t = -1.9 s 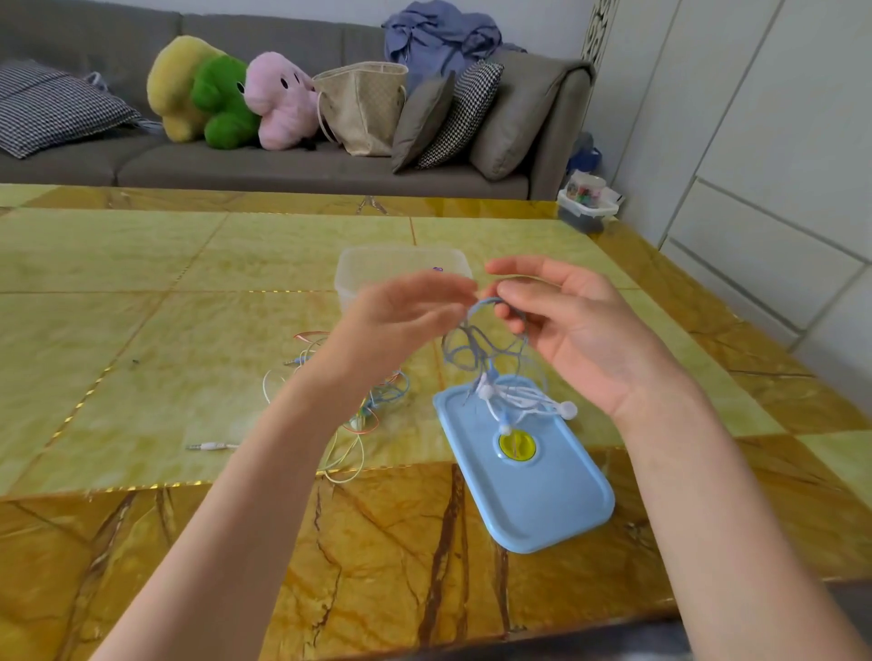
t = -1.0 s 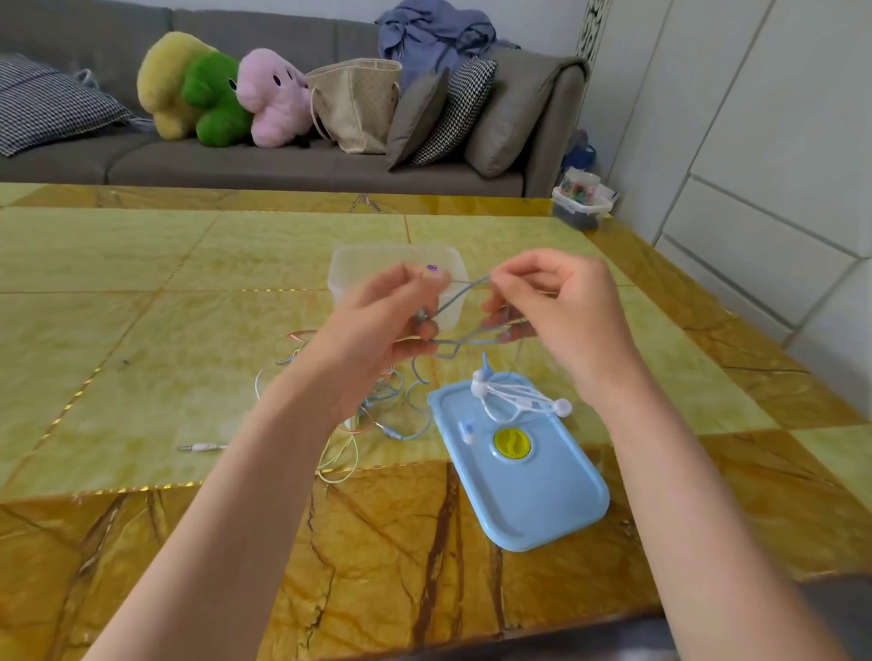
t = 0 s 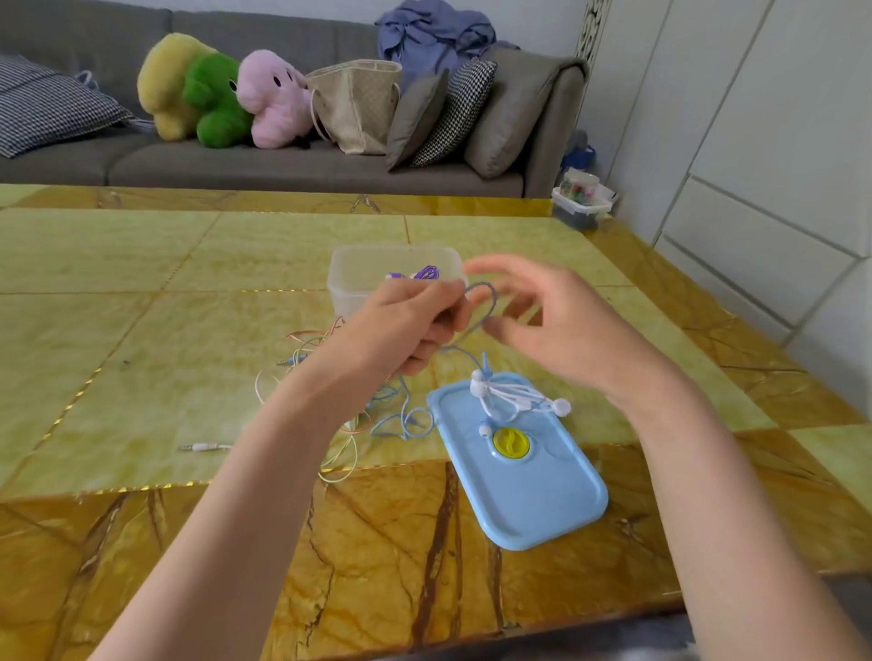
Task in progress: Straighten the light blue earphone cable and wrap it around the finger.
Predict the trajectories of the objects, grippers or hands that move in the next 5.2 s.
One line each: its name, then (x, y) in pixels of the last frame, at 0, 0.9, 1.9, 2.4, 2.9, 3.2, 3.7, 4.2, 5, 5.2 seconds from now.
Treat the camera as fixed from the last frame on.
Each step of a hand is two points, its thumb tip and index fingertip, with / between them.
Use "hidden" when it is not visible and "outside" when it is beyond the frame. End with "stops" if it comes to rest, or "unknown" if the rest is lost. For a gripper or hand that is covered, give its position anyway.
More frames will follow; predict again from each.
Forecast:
light blue earphones: (474, 320) (487, 358) (482, 367) (441, 350) (422, 355) (464, 363) (460, 347) (424, 360) (460, 338) (439, 308)
left hand: (461, 280)/(453, 326) (438, 294)/(444, 332) (474, 303)/(483, 342) (458, 271)/(503, 275) (423, 300)/(450, 309) (485, 326)/(518, 345) (482, 297)/(547, 282) (445, 340)/(467, 333) (473, 319)/(526, 278) (433, 275)/(462, 226)
right hand: (487, 328)/(456, 278) (543, 331)/(515, 321) (476, 328)/(456, 290) (447, 320)/(448, 365) (446, 337)/(446, 343) (478, 301)/(487, 309) (487, 302)/(491, 316) (449, 345)/(455, 359) (444, 317)/(452, 348) (439, 341)/(445, 372)

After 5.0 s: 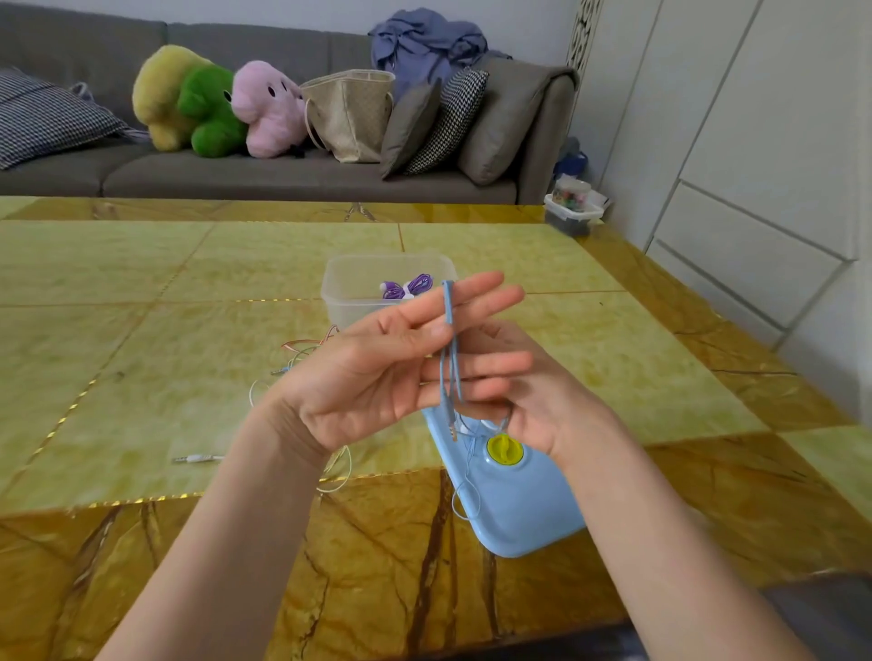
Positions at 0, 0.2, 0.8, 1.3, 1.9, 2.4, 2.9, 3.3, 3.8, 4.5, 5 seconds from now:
light blue earphones: (451, 348) (430, 317) (455, 390) (457, 338) (415, 365) (430, 379) (414, 369) (398, 373) (421, 380) (424, 315) (415, 337)
left hand: (463, 329)/(515, 288) (424, 286)/(453, 237) (470, 378)/(504, 358) (470, 321)/(524, 282) (428, 336)/(454, 319) (455, 354)/(490, 391) (442, 328)/(465, 364) (421, 333)/(420, 372) (438, 331)/(443, 376) (419, 263)/(479, 250) (415, 280)/(448, 280)
right hand: (436, 326)/(443, 357) (431, 349)/(438, 380) (484, 313)/(469, 312) (446, 326)/(453, 349) (452, 361)/(442, 367) (486, 356)/(479, 356) (441, 372)/(436, 362) (490, 336)/(486, 340) (476, 381)/(462, 364) (433, 331)/(418, 369) (432, 351)/(421, 337)

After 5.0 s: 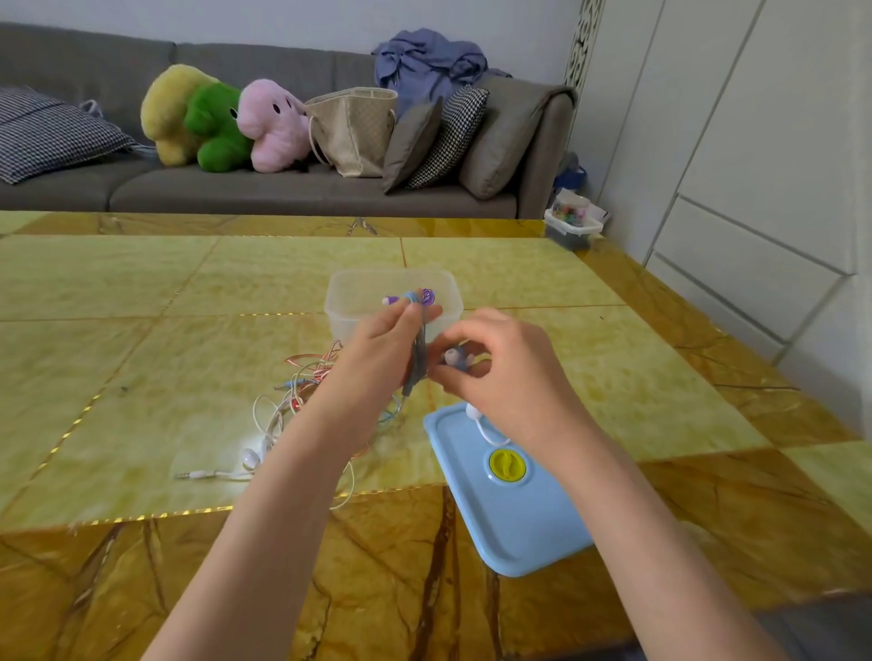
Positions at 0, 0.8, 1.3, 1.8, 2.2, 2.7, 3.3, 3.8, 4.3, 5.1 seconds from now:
light blue earphones: (418, 354) (415, 342) (416, 338) (468, 353) (477, 358) (459, 403) (446, 370) (407, 347) (443, 370) (481, 401)
left hand: (418, 298)/(451, 298) (388, 264)/(421, 297) (380, 290)/(394, 328) (405, 313)/(422, 309) (479, 334)/(487, 375) (487, 365)/(475, 408) (450, 329)/(457, 363) (407, 307)/(420, 331) (450, 346)/(462, 379) (501, 388)/(494, 430)
right hand: (435, 368)/(424, 354) (424, 343)/(412, 367) (438, 358)/(438, 345) (505, 340)/(492, 334) (489, 345)/(479, 335) (463, 368)/(455, 365) (498, 320)/(473, 323) (440, 383)/(434, 372) (465, 367)/(462, 353) (466, 368)/(477, 378)

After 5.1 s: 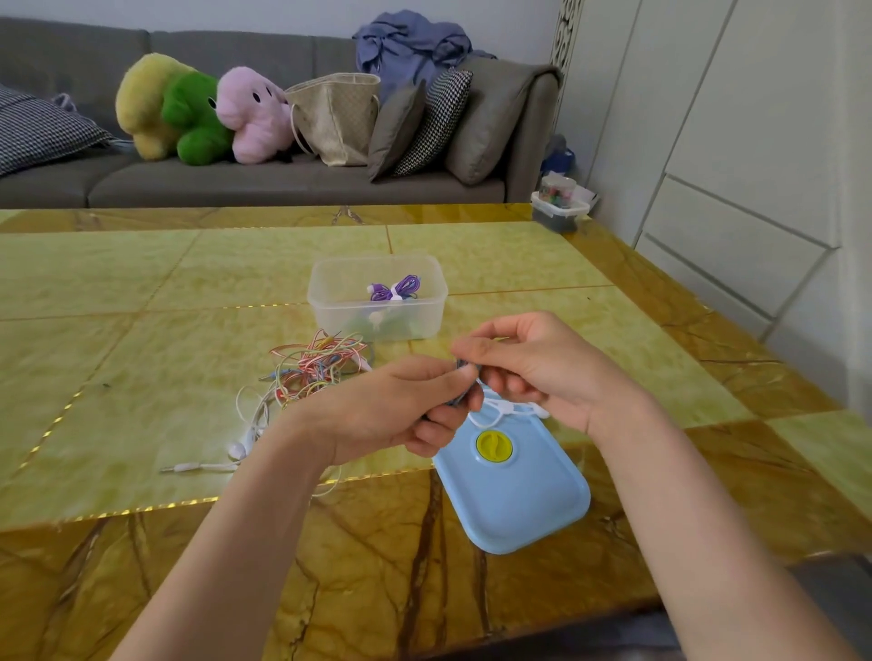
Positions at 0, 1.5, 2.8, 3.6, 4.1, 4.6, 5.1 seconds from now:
light blue earphones: (462, 382) (428, 338) (474, 370) (439, 311) (459, 354) (465, 343) (465, 365)
white magnetic cable tie: (504, 406) (464, 404) (452, 349) (440, 323) (447, 350) (445, 339) (469, 380)
left hand: (482, 367)/(475, 409) (422, 334)/(436, 370) (479, 352)/(479, 372) (430, 306)/(457, 340) (464, 357)/(480, 402) (469, 344)/(491, 382) (466, 358)/(484, 411)
right hand: (446, 349)/(458, 359) (463, 395)/(481, 399) (468, 345)/(456, 350) (472, 332)/(470, 329) (471, 362)/(435, 331) (464, 349)/(446, 337) (450, 364)/(426, 362)

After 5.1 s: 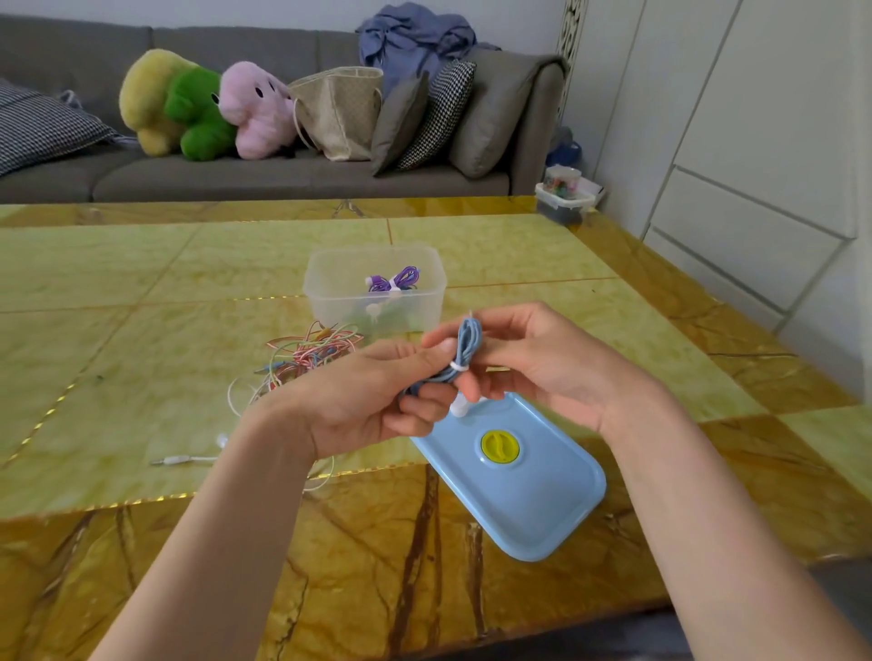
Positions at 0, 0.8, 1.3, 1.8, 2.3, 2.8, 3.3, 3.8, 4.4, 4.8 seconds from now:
light blue earphones: (459, 354) (441, 326) (468, 376) (470, 378) (447, 363) (445, 391) (454, 373) (462, 368) (452, 368) (428, 359)
white magnetic cable tie: (459, 368) (443, 338) (459, 391) (469, 385) (447, 363) (449, 359) (461, 341) (472, 341) (467, 345) (441, 345)
left hand: (460, 346)/(478, 401) (439, 320)/(447, 330) (466, 371)/(442, 398) (472, 368)/(467, 386) (457, 349)/(465, 359) (469, 363)/(476, 384) (465, 341)/(496, 372) (465, 335)/(492, 362) (461, 338)/(479, 357) (428, 331)/(445, 344)
right hand: (443, 353)/(418, 351) (456, 329)/(444, 338) (457, 364)/(454, 365) (459, 329)/(452, 321) (460, 370)/(442, 353) (441, 359)/(447, 361) (457, 345)/(463, 331) (466, 340)/(477, 333) (465, 341)/(464, 328) (462, 341)/(456, 337)

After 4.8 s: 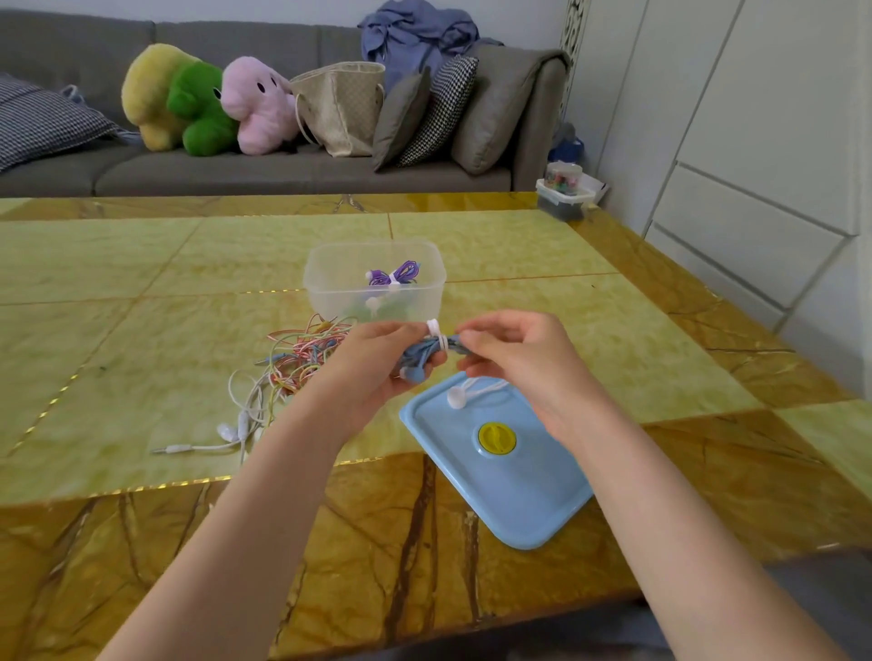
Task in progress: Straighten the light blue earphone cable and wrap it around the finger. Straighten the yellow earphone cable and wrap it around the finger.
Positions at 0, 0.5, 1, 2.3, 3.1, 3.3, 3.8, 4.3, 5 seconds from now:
light blue earphones: (426, 352) (375, 248) (375, 297) stops
white magnetic cable tie: (439, 337) (381, 239) hidden hidden hidden hidden hidden hidden hidden
tangled bunch of colorful earphones: (297, 365) (297, 365) (297, 365) (317, 381) (296, 354) (285, 357) (295, 344) (272, 355) (293, 344)
left hand: (426, 323)/(443, 336) (341, 298)/(372, 296) (313, 314)/(343, 313) (311, 380)/(349, 368) (279, 330)/(293, 315) (284, 327)/(293, 319) (321, 328)/(328, 333) (267, 324)/(273, 332) (270, 308)/(284, 323)
right hand: (460, 333)/(454, 329) (400, 248)/(397, 245) (362, 394)/(349, 379) (378, 349)/(363, 352) (437, 307)/(411, 291) (409, 304)/(381, 308) (343, 334)/(330, 323) (395, 299)/(371, 292) (376, 314)/(365, 302)

